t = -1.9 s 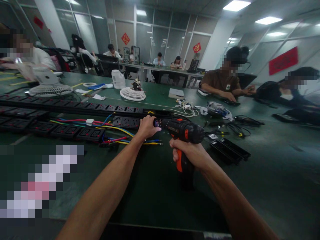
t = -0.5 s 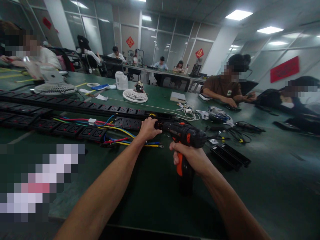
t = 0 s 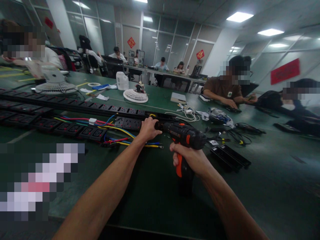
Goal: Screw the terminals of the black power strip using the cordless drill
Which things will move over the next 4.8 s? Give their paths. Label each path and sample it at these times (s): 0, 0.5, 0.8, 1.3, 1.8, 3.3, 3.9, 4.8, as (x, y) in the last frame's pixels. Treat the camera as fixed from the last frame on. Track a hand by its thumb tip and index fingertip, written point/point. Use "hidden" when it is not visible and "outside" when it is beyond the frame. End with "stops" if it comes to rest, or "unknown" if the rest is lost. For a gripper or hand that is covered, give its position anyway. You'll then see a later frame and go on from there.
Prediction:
black and orange cordless drill: (186, 140) (187, 140) (187, 140) (189, 141) (195, 141) (209, 136) (201, 140) (192, 142)
left hand: (161, 132)/(158, 122) (161, 131)/(158, 122) (161, 132)/(158, 123) (161, 131)/(158, 123) (161, 131)/(158, 121) (157, 130)/(165, 119) (157, 131)/(159, 120) (160, 133)/(161, 122)
right hand: (170, 147)/(171, 150) (171, 146)/(173, 151) (172, 146)/(172, 150) (173, 147)/(173, 151) (179, 146)/(177, 150) (193, 139)/(190, 143) (185, 146)/(182, 149) (179, 149)/(177, 152)

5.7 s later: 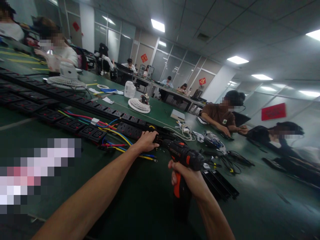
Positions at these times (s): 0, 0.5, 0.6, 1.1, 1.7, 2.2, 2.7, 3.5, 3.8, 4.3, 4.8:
left hand: (157, 145)/(158, 136) (157, 145)/(158, 136) (157, 145)/(158, 136) (157, 145)/(157, 136) (154, 145)/(157, 132) (148, 141)/(156, 134) (150, 141)/(157, 134) (155, 145)/(158, 134) stops

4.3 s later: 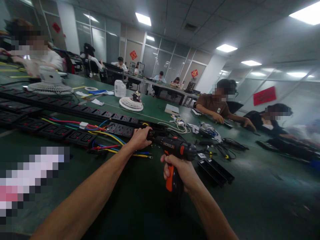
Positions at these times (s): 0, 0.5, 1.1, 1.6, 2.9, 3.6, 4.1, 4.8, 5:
right hand: (164, 157)/(162, 160) (161, 161)/(161, 165) (160, 161)/(161, 166) (160, 160)/(159, 163) (159, 161)/(160, 165) stops

